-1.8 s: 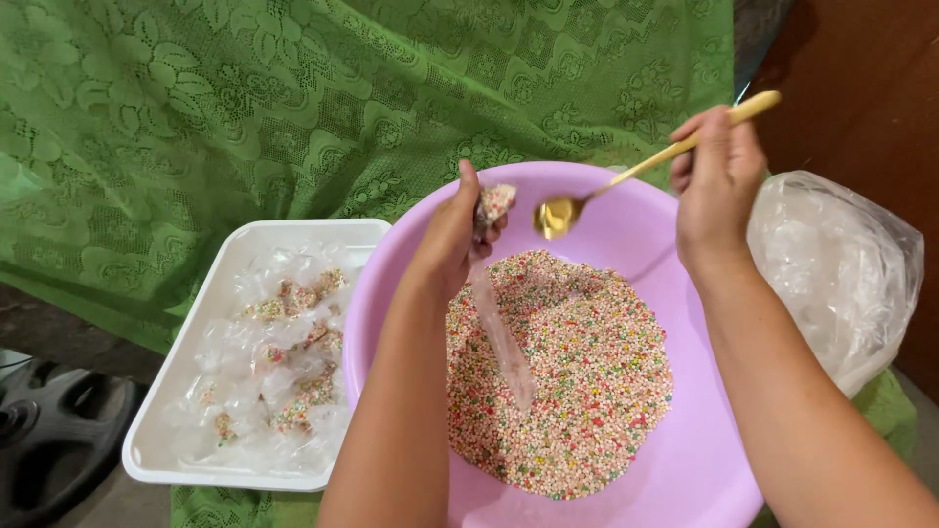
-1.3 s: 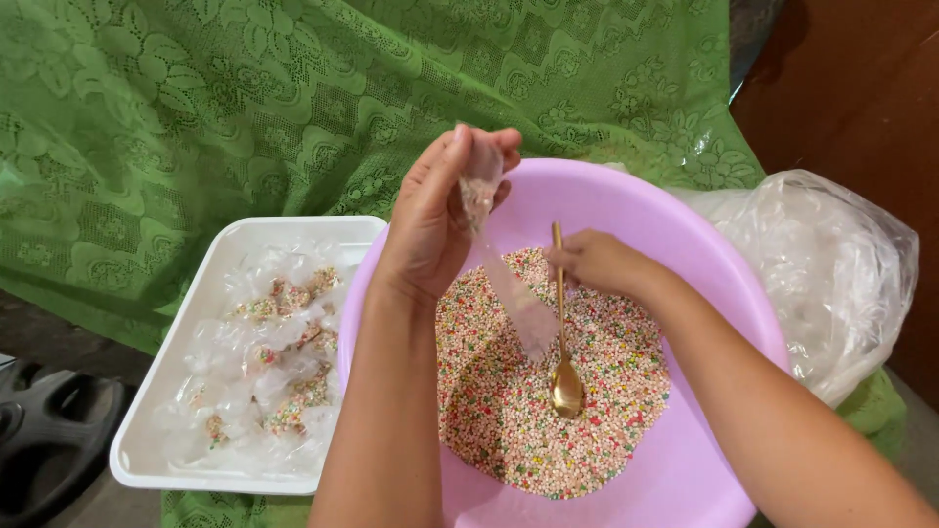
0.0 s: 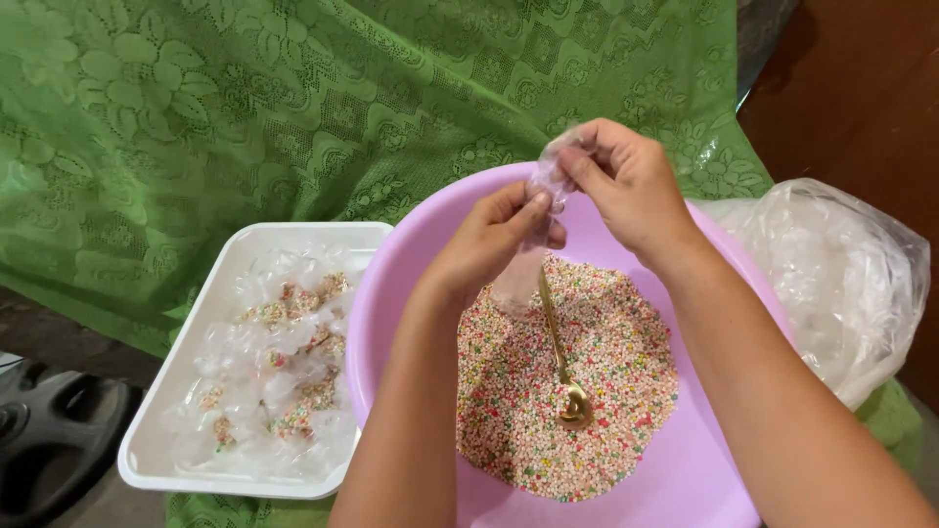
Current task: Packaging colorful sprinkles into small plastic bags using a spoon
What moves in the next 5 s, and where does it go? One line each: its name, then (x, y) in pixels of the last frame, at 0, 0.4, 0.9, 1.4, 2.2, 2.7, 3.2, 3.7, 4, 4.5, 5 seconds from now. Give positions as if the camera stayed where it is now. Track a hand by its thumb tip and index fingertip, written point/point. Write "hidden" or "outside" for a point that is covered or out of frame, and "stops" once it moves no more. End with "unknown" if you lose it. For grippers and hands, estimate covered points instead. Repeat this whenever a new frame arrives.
small clear plastic bag: (537, 220) (558, 196) (530, 202) (522, 157) (529, 175) (297, 257) hidden hidden hidden hidden hidden
small clear plastic bag: hidden hidden hidden hidden hidden hidden (701, 202) (538, 168) (563, 232) (510, 193) (548, 229)
left hand: (549, 197)/(557, 208) (533, 236)/(515, 232) (514, 175)/(519, 177) (521, 178)/(515, 165) (533, 155)/(537, 167) (304, 242)/(297, 247) (525, 262)/(512, 223) (474, 176)/(493, 193) (511, 207)/(518, 229) (455, 174)/(447, 161) (516, 175)/(488, 149)
right hand: (554, 151)/(553, 147) (635, 145)/(623, 123) (543, 236)/(539, 253) (518, 208)/(554, 164) (553, 156)/(544, 166) (790, 268)/(790, 266) (735, 161)/(725, 163) (606, 169)/(599, 161) (577, 177)/(549, 183) (571, 217)/(572, 198) (525, 208)/(525, 197)

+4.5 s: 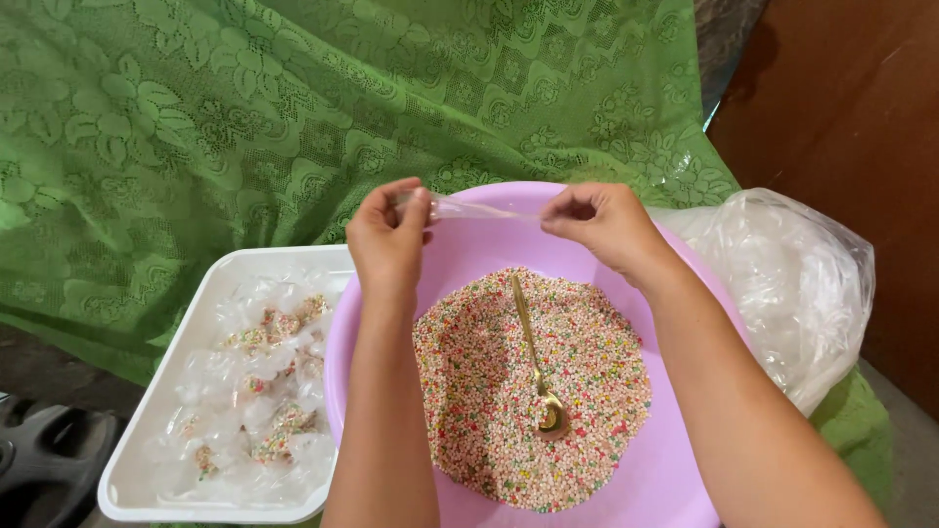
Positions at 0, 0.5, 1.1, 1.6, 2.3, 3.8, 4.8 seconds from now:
long gold spoon: (533, 359) (533, 359) (537, 365) (560, 314) (526, 261) (630, 175) (604, 168)
small clear plastic bag: (481, 210) (516, 243) (398, 248) (455, 254) (454, 267) (471, 277) (457, 309)
left hand: (427, 195)/(419, 183) (483, 194)/(457, 170) (332, 159)/(345, 156) (476, 197)/(473, 214) (451, 199)/(461, 249) (492, 232)/(488, 254) (516, 262)/(514, 259)
right hand: (541, 230)/(542, 213) (493, 224)/(494, 214) (511, 324)/(515, 306) (533, 243)/(537, 257) (564, 205)/(551, 223) (705, 128)/(688, 144) (691, 109)/(653, 135)

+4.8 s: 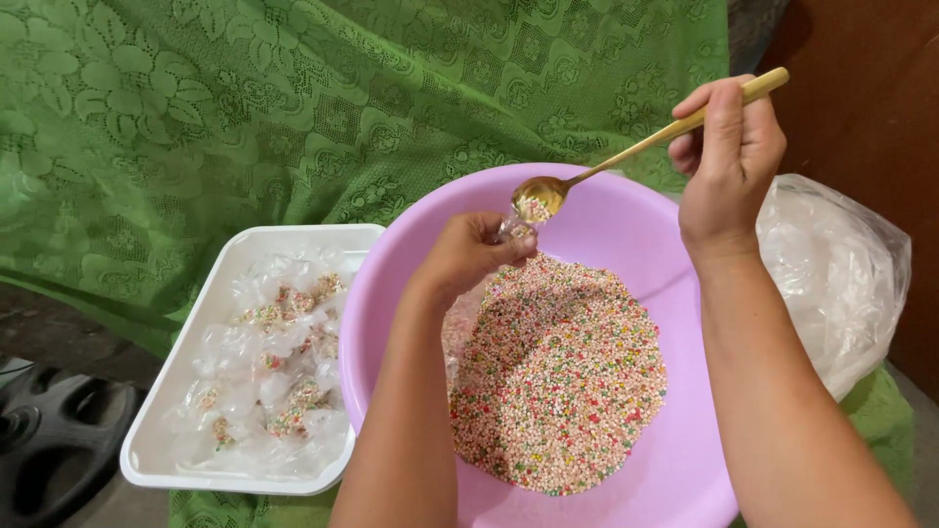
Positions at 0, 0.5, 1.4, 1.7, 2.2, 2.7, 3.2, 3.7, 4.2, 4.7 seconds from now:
long gold spoon: (634, 150) (608, 199) (615, 180) (600, 175) (563, 229) (550, 220) (609, 172) (604, 211) (558, 341) (558, 341)
small clear plastic bag: (472, 293) (473, 292) (476, 330) (477, 326) (482, 304) (472, 328) (473, 330) (490, 292) (499, 220) (539, 233)
left hand: (534, 247)/(532, 244) (532, 227)/(535, 208) (482, 206)/(509, 267) (485, 204)/(516, 262) (458, 161)/(507, 225) (478, 187)/(503, 243) (478, 207)/(506, 262) (472, 163)/(514, 195) (509, 156)/(522, 138) (576, 247)/(571, 240)
right hand: (733, 86)/(688, 115) (664, 126)/(642, 147) (700, 119)/(665, 139) (685, 105)/(648, 130) (604, 163)/(589, 186) (596, 169)/(576, 188) (691, 105)/(660, 130) (655, 135)/(632, 158) (562, 158)/(543, 177) (543, 167)/(559, 158)

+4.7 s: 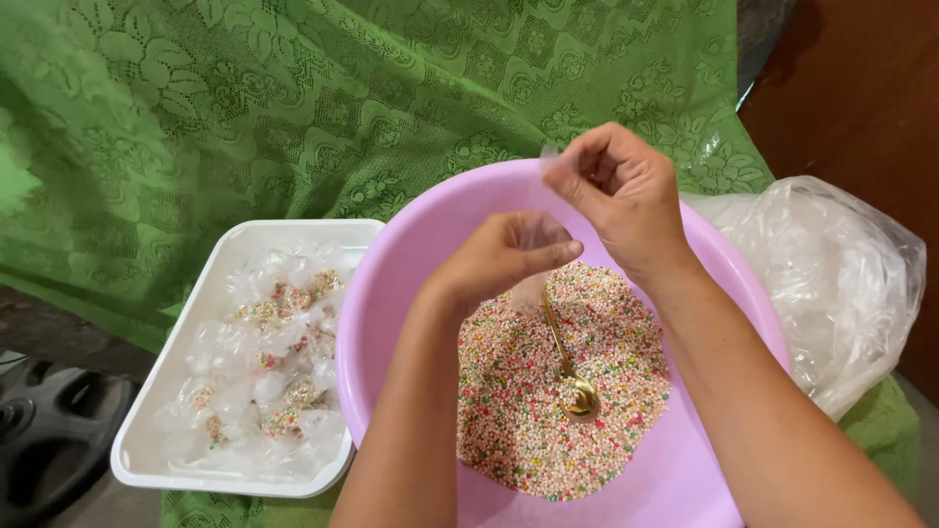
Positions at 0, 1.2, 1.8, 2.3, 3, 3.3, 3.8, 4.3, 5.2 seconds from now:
small clear plastic bag: (540, 235) (509, 176) (529, 214) hidden hidden hidden hidden hidden hidden
small clear plastic bag: hidden hidden hidden hidden (516, 226) (510, 235) (532, 246) (531, 228) (511, 180)
small clear plastic bags: hidden hidden hidden hidden (625, 292) (545, 256) (519, 291) (516, 301) (516, 301)
left hand: (578, 249)/(572, 241) (508, 177)/(492, 162) (536, 188)/(539, 195) (274, 317)/(249, 320) (492, 195)/(487, 198) (443, 222)/(444, 210) (502, 234)/(489, 204) (497, 249)/(499, 256) (428, 167)/(424, 164)
right hand: (545, 167)/(562, 157) (513, 206)/(537, 151) (572, 195)/(574, 172) (787, 286)/(789, 279) (530, 218)/(526, 222) (578, 244)/(575, 235) (568, 235)/(564, 230) (578, 225)/(575, 204) (608, 210)/(600, 205)

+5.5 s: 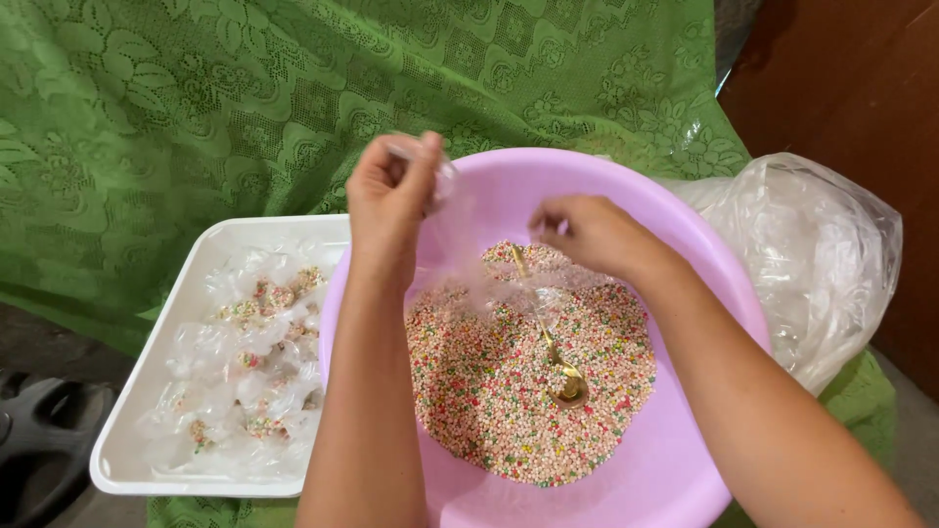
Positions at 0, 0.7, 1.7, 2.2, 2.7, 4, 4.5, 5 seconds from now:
long gold spoon: (546, 333) (546, 333) (543, 332) (566, 321) (509, 261) (622, 165) (618, 165) (616, 152)
small clear plastic bag: (455, 227) (471, 215) (457, 233) (448, 246) (438, 231) (453, 288) (459, 294) (471, 297)
left hand: (437, 144)/(428, 155) (483, 182)/(477, 181) (468, 182)/(470, 178) (460, 176)/(466, 182) (446, 170)/(442, 178) (478, 189)/(487, 213) (481, 195)/(491, 218) (497, 212)/(505, 225)
right hand: (538, 237)/(531, 231) (538, 201)/(523, 184) (520, 284)/(529, 269) (531, 241)/(541, 261) (528, 191)/(530, 223) (721, 94)/(679, 124) (715, 91)/(680, 124) (718, 78)/(676, 113)

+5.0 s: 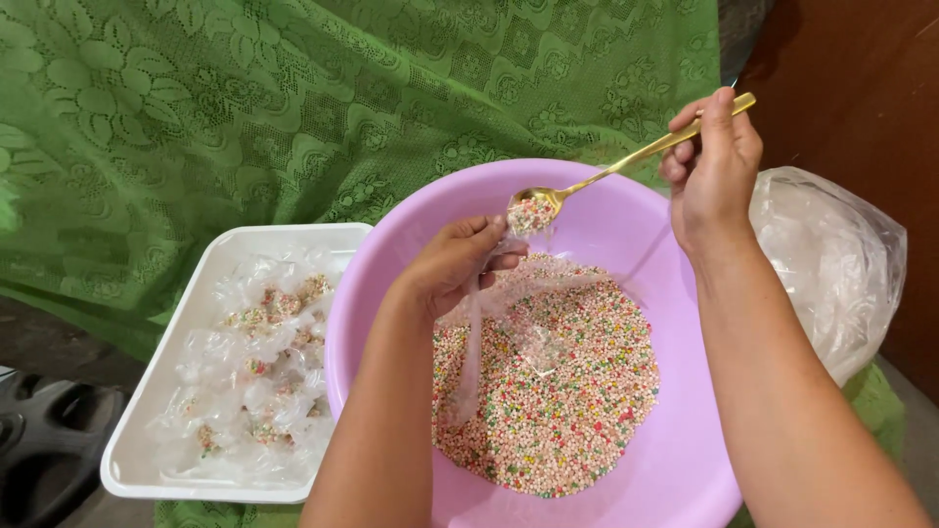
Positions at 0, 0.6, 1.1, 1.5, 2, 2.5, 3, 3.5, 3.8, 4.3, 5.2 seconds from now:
long gold spoon: (622, 164) (648, 142) (507, 295) (580, 224) (596, 177) (569, 278) (548, 342) stops
small clear plastic bag: (477, 305) (508, 320) (482, 298) (475, 314) (496, 314) (477, 278) (486, 230) (535, 207) (529, 218) (535, 214) (502, 206)
left hand: (504, 221)/(511, 234) (509, 250)/(517, 209) (458, 181)/(476, 174) (441, 178)/(486, 241) (470, 190)/(501, 243) (452, 158)/(478, 168) (493, 161)/(494, 150) (555, 237)/(555, 228) (547, 256)/(552, 242) (549, 259)/(546, 252) (469, 204)/(463, 201)
right hand: (725, 91)/(683, 124) (771, 85)/(719, 112) (504, 242)/(501, 268) (643, 134)/(615, 169) (692, 102)/(648, 135) (580, 178)/(576, 215) (519, 201)/(501, 193) (538, 177)/(563, 160) (533, 187)/(553, 166) (550, 165)/(564, 146) (565, 198)/(561, 208)

